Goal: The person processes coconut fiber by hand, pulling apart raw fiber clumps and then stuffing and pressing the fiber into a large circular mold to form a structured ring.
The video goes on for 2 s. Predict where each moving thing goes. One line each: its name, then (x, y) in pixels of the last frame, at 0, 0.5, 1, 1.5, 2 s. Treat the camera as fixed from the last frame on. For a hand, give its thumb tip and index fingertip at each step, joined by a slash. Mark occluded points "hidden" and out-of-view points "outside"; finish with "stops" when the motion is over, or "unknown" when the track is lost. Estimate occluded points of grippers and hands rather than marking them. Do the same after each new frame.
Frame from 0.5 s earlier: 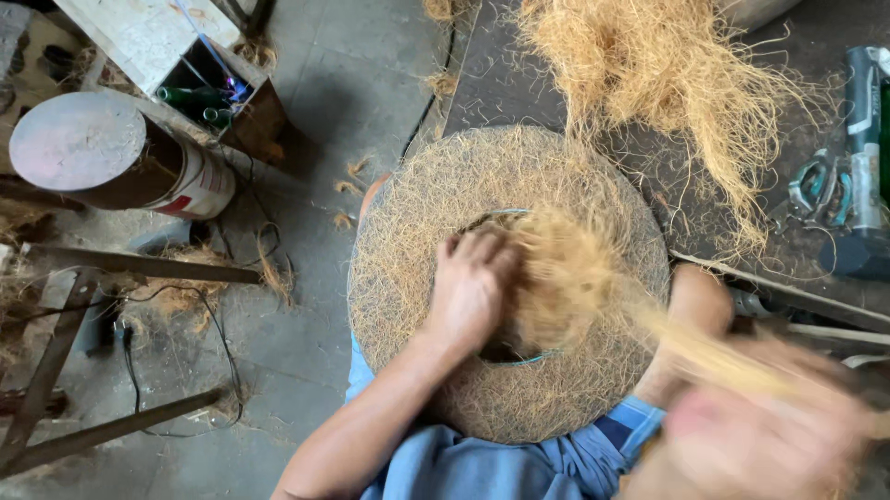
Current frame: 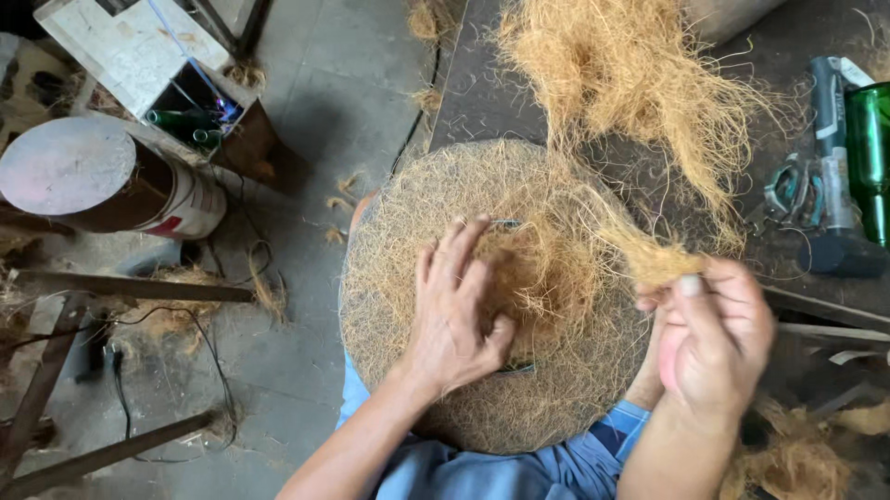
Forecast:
small tuft of coconut fiber: (656, 262) (549, 268) (549, 274) (562, 288) (548, 281)
left hand: (504, 320)/(512, 254) (536, 293)/(536, 287) (521, 304)/(524, 303) (514, 314)/(518, 324) (532, 316)/(525, 303)
right hand: (684, 282)/(689, 268) (547, 317)/(553, 299) (547, 317)/(543, 323) (622, 296)/(615, 295) (588, 300)/(576, 299)

